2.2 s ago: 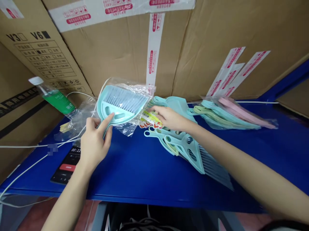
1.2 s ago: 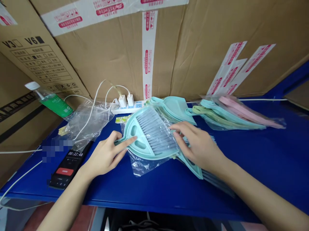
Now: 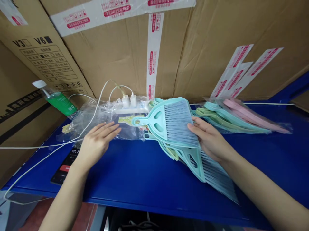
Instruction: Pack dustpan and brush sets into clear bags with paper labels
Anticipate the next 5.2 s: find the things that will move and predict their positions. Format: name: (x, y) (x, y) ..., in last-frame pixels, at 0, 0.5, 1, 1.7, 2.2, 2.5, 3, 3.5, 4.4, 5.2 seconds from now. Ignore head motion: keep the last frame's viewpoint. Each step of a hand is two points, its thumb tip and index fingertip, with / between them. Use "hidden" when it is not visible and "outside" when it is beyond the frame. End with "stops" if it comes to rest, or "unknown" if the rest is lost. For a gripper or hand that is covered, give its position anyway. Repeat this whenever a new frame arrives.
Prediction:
light blue dustpan: (169, 122) (168, 126) (159, 138) (156, 124) (135, 108) (174, 105) (180, 105) (185, 106) stops
light blue hand brush: (167, 123) (165, 126) (157, 136) (165, 141) (190, 145) (190, 149) (187, 142) (188, 141) (188, 141) hidden
clear plastic bag: (123, 121) (91, 118) (101, 112) stops
pink dustpan: (251, 116) (251, 116) (251, 116) (251, 116) (251, 116) (251, 116) (251, 116) (251, 116) (251, 116) (258, 111)
pink hand brush with white bristles: (251, 114) (251, 114) (251, 114) (251, 114) (251, 114) (251, 114) (251, 114) (251, 114) (251, 114) (258, 109)
clear plastic bag: (256, 116) (256, 116) (256, 116) (256, 116) (256, 116) (256, 116) (256, 116) (256, 116) (256, 116) (262, 112)
left hand: (108, 135)/(121, 130) (93, 133)/(94, 128) (134, 147)/(143, 129) (137, 150)/(147, 132) (118, 123)/(116, 110) (152, 108)/(153, 97) (163, 95)/(171, 92) (177, 104)/(177, 97) (246, 113)/(249, 101) (257, 101)/(246, 99)
right hand: (183, 122)/(174, 118) (182, 125)/(172, 119) (179, 132)/(170, 120) (167, 159)/(164, 163) (189, 150)/(193, 154) (192, 153)/(196, 158) (187, 146)/(189, 143) (188, 145)/(189, 142) (196, 142)/(189, 140) (191, 141)/(187, 139)

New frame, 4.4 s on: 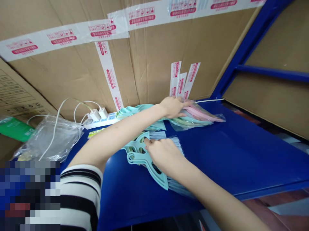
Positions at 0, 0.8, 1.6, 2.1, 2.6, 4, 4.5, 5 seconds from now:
pink dustpan: (200, 114) (198, 111) (126, 134) (121, 144) (117, 143) (117, 149) (76, 126) (78, 127)
pink hand brush with white bristles: (200, 112) (198, 109) (125, 134) (119, 143) (114, 144) (115, 148) (75, 126) (77, 127)
clear plastic bag: (204, 114) (202, 111) (129, 139) (121, 149) (122, 142) (112, 157) (77, 125) (75, 128)
yellow-green paper label: hidden hidden (135, 132) (124, 139) (124, 140) (132, 139) (121, 142) (116, 136)
left hand: (184, 115)/(186, 106) (188, 105)/(185, 104) (86, 153)/(87, 159) (84, 160)/(77, 170) (85, 164)/(82, 149) (84, 165)/(86, 150) (55, 151)/(45, 139) (55, 152)/(45, 141)
right hand: (149, 147)/(147, 145) (145, 147)/(145, 145) (138, 142)/(137, 130) (132, 145)/(135, 152) (137, 134)/(141, 137) (136, 137)/(144, 146) (122, 134)/(126, 141) (100, 131)/(100, 126)

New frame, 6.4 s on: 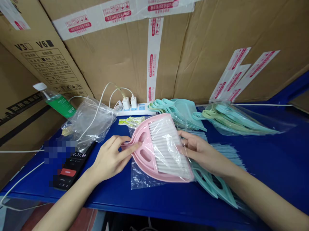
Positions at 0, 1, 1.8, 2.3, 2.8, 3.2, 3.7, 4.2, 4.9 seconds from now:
pink dustpan: (162, 149) (166, 131) (164, 136) (164, 148) (165, 149) (162, 131) (175, 108) (182, 108) (187, 109)
pink hand brush with white bristles: (158, 148) (163, 130) (161, 133) (161, 147) (168, 146) (182, 147) (232, 177) (214, 165) (208, 165)
clear plastic bag: (159, 156) (124, 118) (90, 117) stops
left hand: (129, 150)/(140, 143) (104, 133)/(121, 125) (113, 134)/(109, 116) (140, 158)/(139, 132) (150, 166)/(153, 146) (151, 162)/(161, 138) (163, 107)/(163, 94) (170, 101)/(174, 96) (175, 102)/(177, 105)
right hand: (175, 148)/(162, 137) (180, 132)/(172, 124) (177, 135)/(167, 125) (184, 147)/(170, 138) (157, 185)/(161, 170) (174, 173)/(167, 165) (220, 201)/(226, 194) (208, 180)/(202, 157) (199, 150)/(193, 149)

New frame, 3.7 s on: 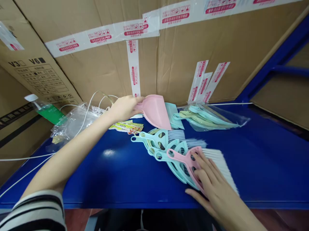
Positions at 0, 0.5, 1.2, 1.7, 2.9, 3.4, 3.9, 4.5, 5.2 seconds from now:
pink dustpan: (155, 111) (164, 111) (169, 112) (165, 110) stops
pink hand brush with white bristles: (200, 166) (185, 156) (179, 157) (179, 156) (187, 163) stops
light blue dustpan: (212, 116) (212, 116) (212, 116) hidden (143, 130) (140, 135) (140, 137) (141, 140) (109, 108)
light blue hand brush: (212, 114) (212, 114) (212, 114) hidden (140, 130) (136, 134) (137, 136) (139, 139) (107, 109)
clear plastic bag: (218, 116) (218, 116) (218, 116) hidden (148, 137) (146, 142) (148, 141) (144, 148) (119, 109)
yellow-green paper label: hidden hidden hidden hidden (152, 127) (141, 132) (142, 133) (146, 130) (126, 125)
left hand: (142, 111)/(142, 100) (150, 106)/(154, 101) (155, 106)/(158, 109) unknown
right hand: (187, 184)/(193, 179) (178, 169)/(173, 150) (169, 144)/(166, 144) (170, 141)/(165, 137) (162, 122)/(156, 118) (150, 128)/(153, 132) (152, 126)/(150, 129) (152, 132)/(153, 123) (129, 122)/(125, 121)

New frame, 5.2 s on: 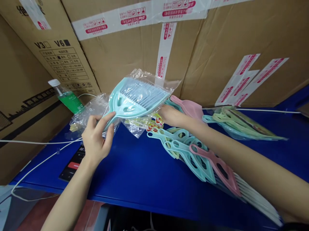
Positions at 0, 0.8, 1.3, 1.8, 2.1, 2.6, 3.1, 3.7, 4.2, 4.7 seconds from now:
light blue dustpan: (135, 99) (170, 130) (177, 135) (178, 126) (178, 120) (180, 121) (186, 128) (182, 129) stops
light blue hand brush: (133, 101) (168, 129) (174, 133) (175, 125) (176, 120) (177, 120) (182, 127) (179, 129) stops
clear plastic bag: (144, 101) (173, 138) (174, 142) (131, 109) (102, 114) (103, 113) (99, 115) (96, 117) (93, 116) (92, 117)
yellow-green paper label: (152, 120) (140, 125) stops
left hand: (111, 123)/(115, 113) (133, 141)/(143, 133) (137, 145)/(153, 140) (115, 128)/(125, 125) (98, 128)/(107, 123) (116, 130)/(110, 121) unknown
right hand: (151, 118)/(147, 116) (189, 125)/(182, 119) (180, 131)/(171, 127) unknown

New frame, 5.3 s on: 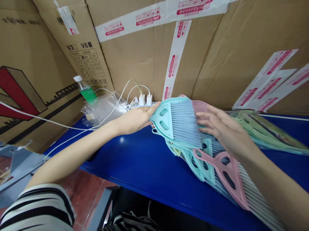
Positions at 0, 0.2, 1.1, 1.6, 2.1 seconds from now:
light blue dustpan: (176, 122) (173, 122) (139, 103) (169, 97) (206, 107)
light blue hand brush: (174, 122) (174, 126) (220, 124) (220, 143) hidden
left hand: (153, 121)/(161, 104) (154, 130)/(163, 107) (124, 109)/(126, 94) (150, 100)/(153, 87) (189, 96)/(193, 96)
right hand: (203, 112)/(196, 107) (178, 141)/(173, 139) (218, 132)/(208, 131) (245, 155)/(216, 153) unknown

